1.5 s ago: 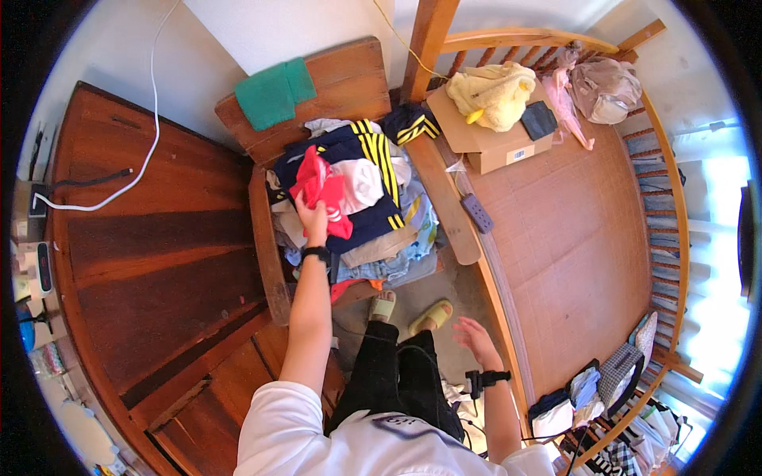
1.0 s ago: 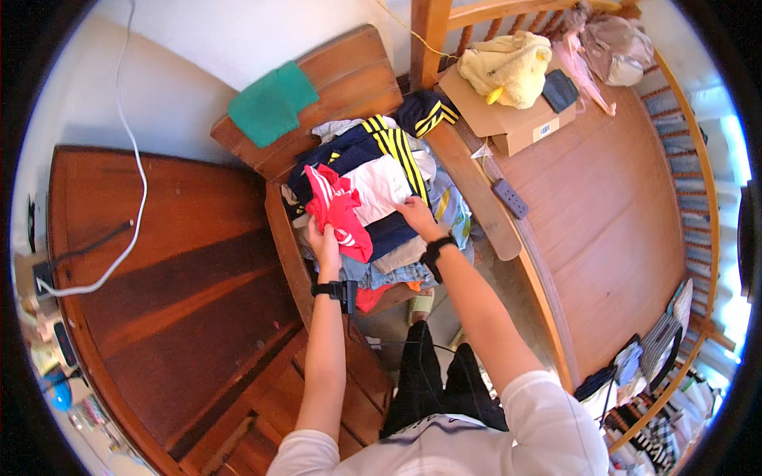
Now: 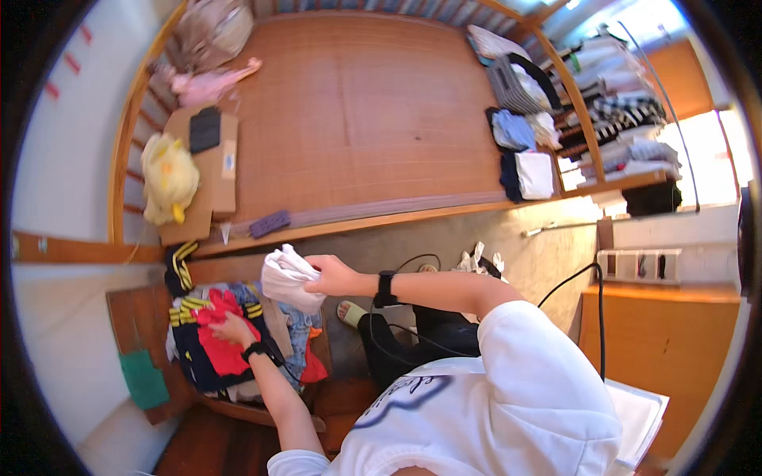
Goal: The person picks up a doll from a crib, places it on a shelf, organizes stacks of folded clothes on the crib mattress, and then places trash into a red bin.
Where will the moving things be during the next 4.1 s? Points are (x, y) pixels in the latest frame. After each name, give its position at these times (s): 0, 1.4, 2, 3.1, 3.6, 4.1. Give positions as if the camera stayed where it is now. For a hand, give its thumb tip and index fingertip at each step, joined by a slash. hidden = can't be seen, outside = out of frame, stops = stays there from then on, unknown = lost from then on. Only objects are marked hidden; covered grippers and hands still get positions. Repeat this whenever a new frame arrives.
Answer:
red garment with white stripes: (223, 333) hidden (402, 207) stops
folded white garment: (290, 280) (532, 150) (550, 149) (550, 151) (516, 119) hidden
folded blue garment: (513, 130) (513, 130) (513, 130) (516, 125) (509, 87) (517, 135)
left hand: (226, 312)/(209, 322) (515, 147)/(507, 146) (507, 126)/(493, 125) (509, 118)/(501, 119) (507, 80)/(489, 76) (500, 107)/(484, 103)
right hand: (307, 284)/(300, 270) (547, 162)/(537, 158) (560, 155)/(548, 155) (561, 156)/(550, 158) (523, 125)/(513, 125) (515, 135)/(508, 135)

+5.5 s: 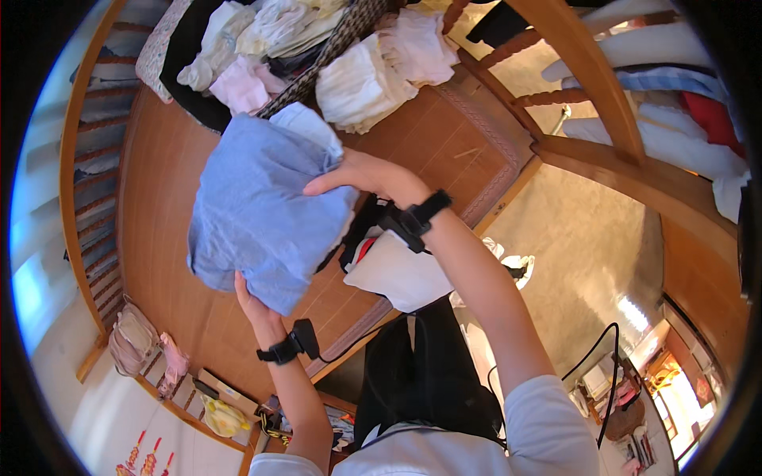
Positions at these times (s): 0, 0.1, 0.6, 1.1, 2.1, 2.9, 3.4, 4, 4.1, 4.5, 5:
folded blue garment: (269, 205) (311, 188) (499, 147) (481, 131) (490, 137) stops
folded black clothes: (345, 232) (389, 224) (517, 202) (469, 151) (457, 101) stops
stack of white and navy folded clothes: (399, 267) (399, 267) (399, 267) (399, 267) (409, 227) (404, 230) (422, 224) stops
left hand: (239, 262)/(253, 244) (254, 269)/(269, 245) (459, 170)/(460, 163) (462, 171)/(464, 162) (398, 267)/(387, 246) (353, 192)/(358, 187) (294, 302)/(284, 314) (399, 309)/(397, 305) (389, 312)/(387, 309) (407, 325)/(402, 316) (442, 312)/(430, 292)
right hand: (311, 188)/(305, 152) (389, 185)/(367, 134) (543, 147)/(534, 137) (523, 118)/(523, 109) (470, 241)/(481, 224) (482, 238)/(489, 225) (493, 228)/(494, 219) (444, 292)/(444, 285) (439, 296)/(438, 290) (449, 322)/(446, 314) (478, 335)/(480, 329)

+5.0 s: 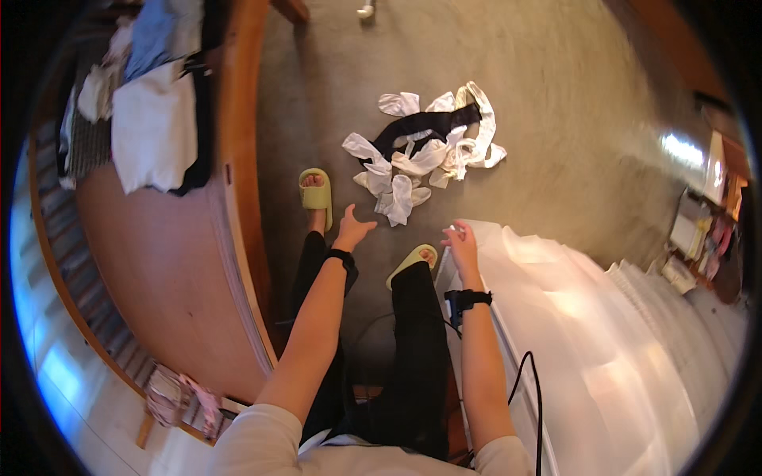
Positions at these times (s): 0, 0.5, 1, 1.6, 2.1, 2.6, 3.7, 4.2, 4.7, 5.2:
bunch of white and black socks: (423, 145) (423, 145) (423, 145) (423, 175) (451, 159) (417, 173) hidden hidden hidden hidden
left hand: (372, 218)/(349, 202) (398, 103)/(367, 102) (388, 157)/(385, 137) (375, 168)/(372, 171) (375, 165)/(356, 167) (411, 178)/(411, 170) unknown
right hand: (445, 224)/(449, 215) (470, 147)/(501, 152) (399, 199)/(427, 178) (416, 180)/(422, 178) (442, 175)/(467, 163) (417, 182)/(412, 178) unknown

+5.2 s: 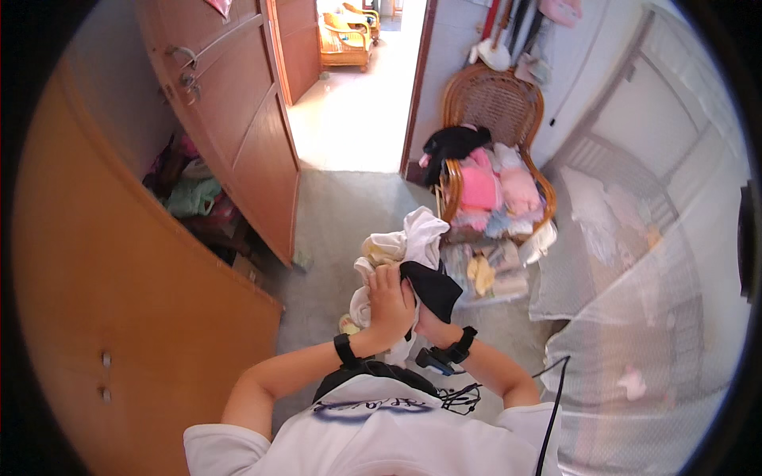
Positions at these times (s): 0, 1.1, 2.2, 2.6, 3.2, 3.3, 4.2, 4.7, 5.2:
bunch of white and black socks: (405, 264) (363, 51) (413, 23) (437, 23) (481, 31) (488, 33) (545, 61) (555, 79) (565, 96)
left hand: (406, 278)/(400, 263) (356, 36)/(354, 31) (405, 11)/(407, 7) (430, 12)/(432, 9) (474, 19)/(477, 18) (482, 21)/(485, 20) (541, 49)/(544, 49) (557, 65)/(560, 66) (570, 86)/(572, 88)
right hand: (407, 278)/(399, 269) (359, 45)/(357, 43) (407, 22)/(408, 22) (432, 19)/(433, 19) (475, 23)/(477, 24) (483, 25)/(484, 27) (543, 47)/(545, 52) (557, 66)/(558, 70) (572, 82)/(571, 85)

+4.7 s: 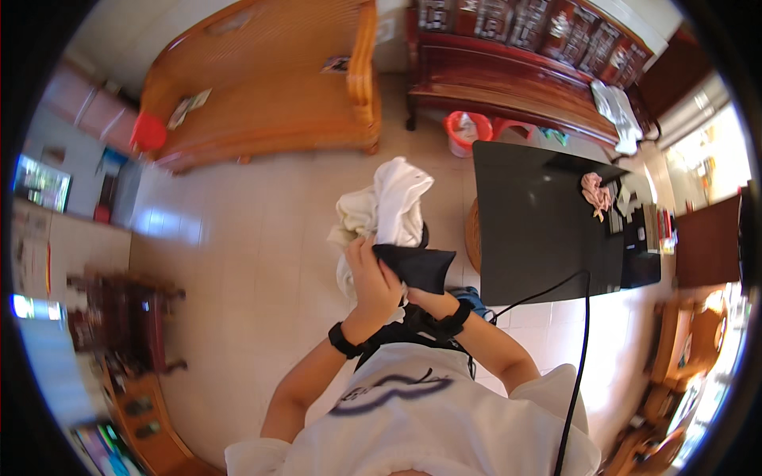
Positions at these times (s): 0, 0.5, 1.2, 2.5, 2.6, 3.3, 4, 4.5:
bunch of white and black socks: (391, 228) (414, 123) (447, 68) (456, 77) stops
white plastic bag: (467, 127) (467, 127) (467, 127) (475, 138) (476, 135) (474, 130) (483, 123) (485, 120)
left hand: (386, 259)/(376, 234) (404, 105)/(403, 93) (454, 50)/(452, 48) (462, 140)/(463, 142) (462, 137)/(463, 139) (466, 122)/(464, 122) (473, 124)/(473, 124) (462, 110)/(464, 111)
right hand: (384, 251)/(391, 230) (411, 83)/(420, 84) (455, 49)/(460, 50) (476, 155)/(471, 165) (475, 153)/(470, 164) (469, 141)/(467, 145) (477, 128)/(479, 135) (487, 129)/(486, 135)

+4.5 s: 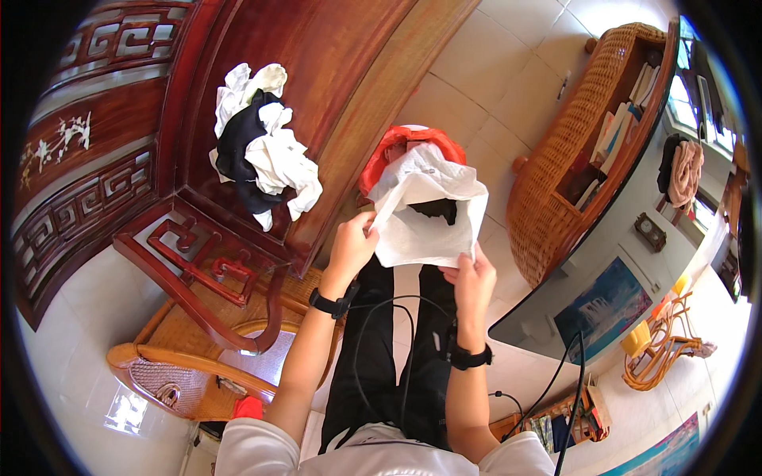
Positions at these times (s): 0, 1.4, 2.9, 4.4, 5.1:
bunch of white and black socks: (262, 143) (266, 131) (423, 216) hidden (431, 210)
white plastic bag: (429, 208) (426, 215) (422, 222) (409, 217) (438, 219)
left hand: (374, 226)/(374, 213) (267, 149)/(243, 134) (362, 155)/(349, 132) (444, 216)/(449, 213) (395, 180)/(395, 158)
right hand: (462, 253)/(463, 237) (476, 230)/(477, 235) (468, 236)/(459, 229) (453, 253)/(445, 244) (489, 250)/(490, 228)

